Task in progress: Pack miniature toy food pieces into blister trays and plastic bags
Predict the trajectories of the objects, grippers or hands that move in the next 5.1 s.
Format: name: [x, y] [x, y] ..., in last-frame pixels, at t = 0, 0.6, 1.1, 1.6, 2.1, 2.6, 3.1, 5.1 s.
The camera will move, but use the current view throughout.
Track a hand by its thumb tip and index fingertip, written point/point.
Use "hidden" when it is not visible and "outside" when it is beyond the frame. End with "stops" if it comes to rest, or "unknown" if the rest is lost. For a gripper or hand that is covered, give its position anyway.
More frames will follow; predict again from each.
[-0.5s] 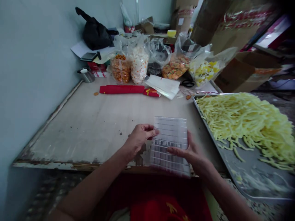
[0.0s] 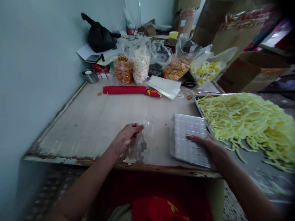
stack of clear blister trays: [190, 139] [187, 141] [175, 133] [166, 128] [171, 129] [163, 126] [217, 140] outside
stack of clear blister trays: hidden hidden [201, 129] [202, 130] [202, 130] [202, 130] hidden [223, 83]
clear blister tray: [140, 140] [137, 142] [137, 142] [137, 143] [135, 142] [133, 140] hidden hidden
left hand: [147, 126]/[139, 132] [182, 130]/[175, 133] [170, 121]/[162, 126] [150, 135]/[142, 124] [137, 141]/[142, 134] [166, 131]/[163, 132] [158, 129]/[153, 131] [234, 81]/[235, 79]
right hand: [190, 137]/[191, 130] [184, 139]/[187, 129] [190, 128]/[210, 112] [168, 134]/[172, 119] [170, 131]/[178, 118] [162, 142]/[169, 121] [220, 146]/[225, 124] outside

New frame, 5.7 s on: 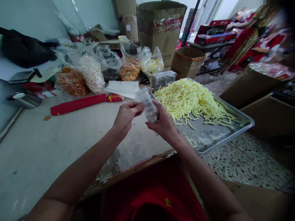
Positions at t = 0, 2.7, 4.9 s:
stack of clear blister trays: [148, 106] [109, 110] [72, 96]
left hand: [149, 103]/[145, 106] [105, 114]/[111, 123] [61, 133]/[64, 131]
right hand: [149, 123]/[152, 100] [133, 142]/[130, 136] [77, 98]/[83, 87]

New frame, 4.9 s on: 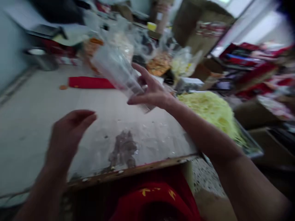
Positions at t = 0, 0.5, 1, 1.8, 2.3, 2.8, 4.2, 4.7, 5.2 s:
stack of clear blister trays: [122, 77] hidden hidden [56, 141] [43, 106] [89, 92] [94, 88] [82, 90] [123, 91]
left hand: [100, 113]/[98, 111] [110, 160]/[109, 155] outside outside/[1, 206] [20, 103]/[23, 107] [1, 94]/outside [48, 92]/[34, 97] [79, 87]/[78, 92] [87, 90]/[83, 97]

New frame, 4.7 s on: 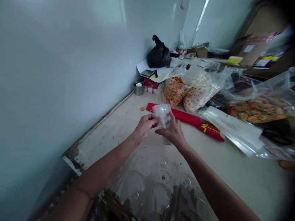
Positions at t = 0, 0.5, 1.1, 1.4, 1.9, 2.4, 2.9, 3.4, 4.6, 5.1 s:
stack of clear blister trays: [163, 120] [197, 129] [200, 133] [200, 133] [200, 133] [200, 133] [205, 134] [216, 147] [217, 141] [207, 132]
clear blister tray: hidden [162, 130] [139, 126] [132, 126] [123, 125] hidden hidden hidden hidden hidden
clear blister tray: hidden hidden hidden hidden hidden hidden [157, 134] [137, 131] hidden hidden
small round orange toy food piece: [142, 109] [142, 109] [142, 108] [141, 105] [118, 113] [118, 110] stops
left hand: [163, 117]/[159, 120] [162, 116]/[156, 122] [134, 130]/[137, 124] [131, 131]/[131, 125] [121, 127]/[119, 119] [120, 126]/[118, 119] [157, 132]/[157, 128] [134, 127]/[137, 126] [160, 129]/[157, 125] [202, 124]/[195, 124]
right hand: [157, 130]/[169, 112] [191, 142]/[196, 123] [144, 110]/[142, 110] [141, 105]/[141, 106] [118, 111]/[118, 110] [153, 118]/[153, 114] [200, 144]/[205, 123] [204, 149]/[210, 122] [209, 138]/[202, 126] [191, 136]/[201, 116]

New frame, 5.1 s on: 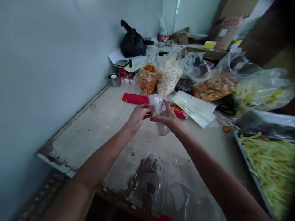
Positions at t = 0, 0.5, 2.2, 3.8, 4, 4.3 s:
stack of clear blister trays: [159, 112] hidden [213, 124] [227, 130] [234, 129] outside
clear blister tray: hidden hidden [170, 126] [205, 149] [205, 149] hidden
left hand: [156, 106]/[153, 107] [153, 111]/[151, 112] [173, 114]/[165, 117] [230, 124]/[222, 126] [241, 122]/[229, 123] [226, 127]/[215, 128]

